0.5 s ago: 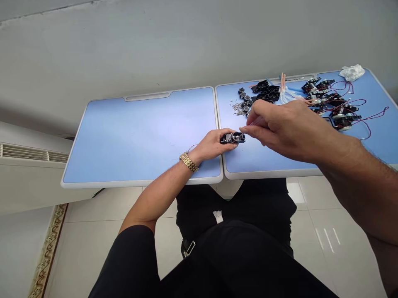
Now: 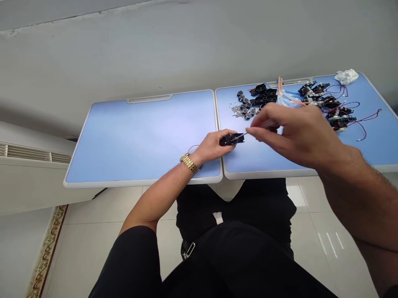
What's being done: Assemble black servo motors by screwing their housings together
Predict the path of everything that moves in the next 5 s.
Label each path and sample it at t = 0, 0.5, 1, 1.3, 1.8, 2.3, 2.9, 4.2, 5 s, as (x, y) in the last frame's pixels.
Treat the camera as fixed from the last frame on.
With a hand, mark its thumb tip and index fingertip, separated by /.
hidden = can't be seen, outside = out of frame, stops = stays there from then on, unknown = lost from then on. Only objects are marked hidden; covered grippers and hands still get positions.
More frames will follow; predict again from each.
thin screwdriver: (258, 130) (270, 136) (266, 139) (266, 140) (264, 141) (263, 142) (255, 123) (258, 124) (264, 134)
right hand: (251, 130)/(255, 132) (267, 137)/(279, 137) (262, 141)/(271, 141) (261, 141)/(269, 141) (261, 142)/(268, 142) (262, 141)/(267, 142) (252, 123)/(250, 119) (256, 124)/(254, 121) (265, 136)/(265, 132)

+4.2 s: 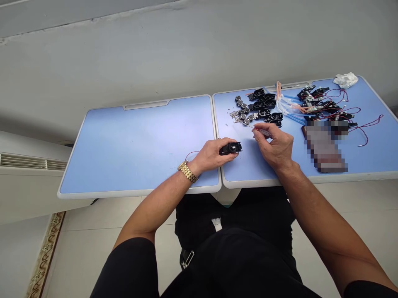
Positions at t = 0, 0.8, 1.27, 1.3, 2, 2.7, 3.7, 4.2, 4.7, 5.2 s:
black servo motor assembly: (231, 148) (230, 149) (226, 143) (225, 141) (218, 133) (217, 133) (219, 133) (220, 132) (214, 131) (226, 145)
thin screwdriver: (256, 132) (263, 142) (265, 140) (264, 140) (251, 138) (251, 138) (251, 139) (252, 139) (254, 139) (281, 145)
left hand: (235, 155)/(238, 147) (234, 154)/(241, 141) (236, 151)/(240, 135) (235, 149)/(238, 133) (226, 136)/(230, 125) (226, 136)/(230, 125) (230, 140)/(232, 126) (231, 140)/(233, 128) (227, 136)/(225, 125) (233, 152)/(235, 140)
right hand: (255, 131)/(252, 128) (264, 144)/(264, 140) (264, 142)/(266, 139) (263, 143)/(265, 139) (252, 143)/(252, 136) (251, 144)/(252, 137) (251, 145)/(251, 138) (252, 145)/(252, 138) (256, 145)/(256, 138) (282, 147)/(283, 145)

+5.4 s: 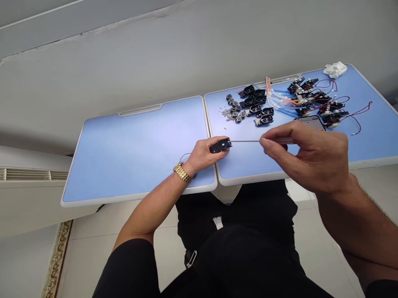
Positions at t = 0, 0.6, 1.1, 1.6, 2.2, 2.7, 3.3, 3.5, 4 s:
thin screwdriver: (261, 142) (251, 139) (251, 140) (245, 138) (241, 134) (238, 132) (239, 130) (238, 128) (237, 132)
right hand: (264, 141)/(261, 146) (249, 140)/(247, 144) (248, 141)/(246, 145) (241, 141)/(240, 144) (228, 137)/(246, 139) (232, 132)/(238, 133) (230, 130)/(246, 130) (232, 127)/(236, 130) (234, 132)/(234, 132)

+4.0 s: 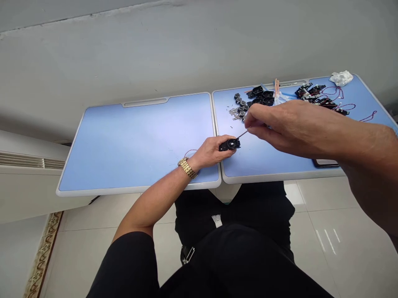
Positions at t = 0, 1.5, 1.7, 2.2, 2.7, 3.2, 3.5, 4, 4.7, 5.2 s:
right hand: (247, 128)/(245, 129) (240, 125)/(248, 124) (246, 123)/(242, 124) (247, 124)/(244, 122) (242, 123)/(247, 123) (241, 123)/(248, 121) (247, 124)/(245, 124) (242, 119)/(241, 124) (240, 127)/(250, 126) (243, 122)/(245, 126)

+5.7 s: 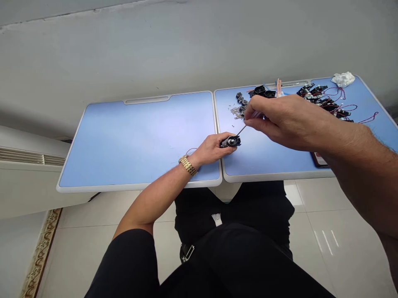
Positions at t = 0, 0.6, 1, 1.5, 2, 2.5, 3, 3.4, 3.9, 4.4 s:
black servo motor assembly: (230, 142) (230, 141) (230, 142) (230, 143) (230, 143) (230, 142) (230, 143) (229, 142) (231, 142) (222, 133)
thin screwdriver: (251, 121) (250, 121) (251, 123) (254, 124) (251, 122) (250, 124) (250, 126) (249, 125) (252, 123) (269, 126)
left hand: (235, 149)/(237, 145) (235, 149)/(237, 146) (235, 150)/(238, 145) (235, 151)/(238, 146) (235, 149)/(237, 145) (234, 150)/(238, 145) (235, 150)/(238, 146) (233, 148)/(237, 144) (232, 148)/(237, 144) (226, 140)/(229, 130)
right hand: (248, 121)/(245, 123) (249, 117)/(246, 123) (243, 125)/(241, 122) (240, 122)/(247, 123) (241, 121)/(250, 122) (246, 124)/(252, 125) (243, 128)/(248, 128) (245, 124)/(248, 126) (244, 125)/(249, 127) (273, 124)/(271, 125)

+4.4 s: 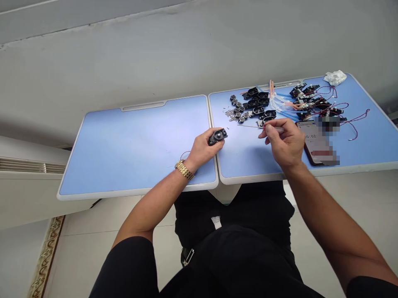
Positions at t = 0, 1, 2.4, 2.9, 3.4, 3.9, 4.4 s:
black servo motor assembly: (218, 137) (216, 135) (224, 145) (224, 144) (225, 145) (225, 145) (227, 148)
thin screwdriver: (262, 128) (250, 132) (254, 135) (256, 137) stops
left hand: (222, 143)/(224, 133) (223, 138)/(222, 131) (223, 149)/(233, 140) (223, 149)/(234, 138) (223, 149)/(235, 139) (223, 149)/(235, 140) (224, 152)/(236, 142)
right hand: (265, 126)/(265, 127) (251, 134)/(250, 132) (255, 136)/(254, 133) (257, 137)/(255, 135) (258, 136)/(256, 136) (259, 140)/(256, 137) (260, 141)/(253, 140)

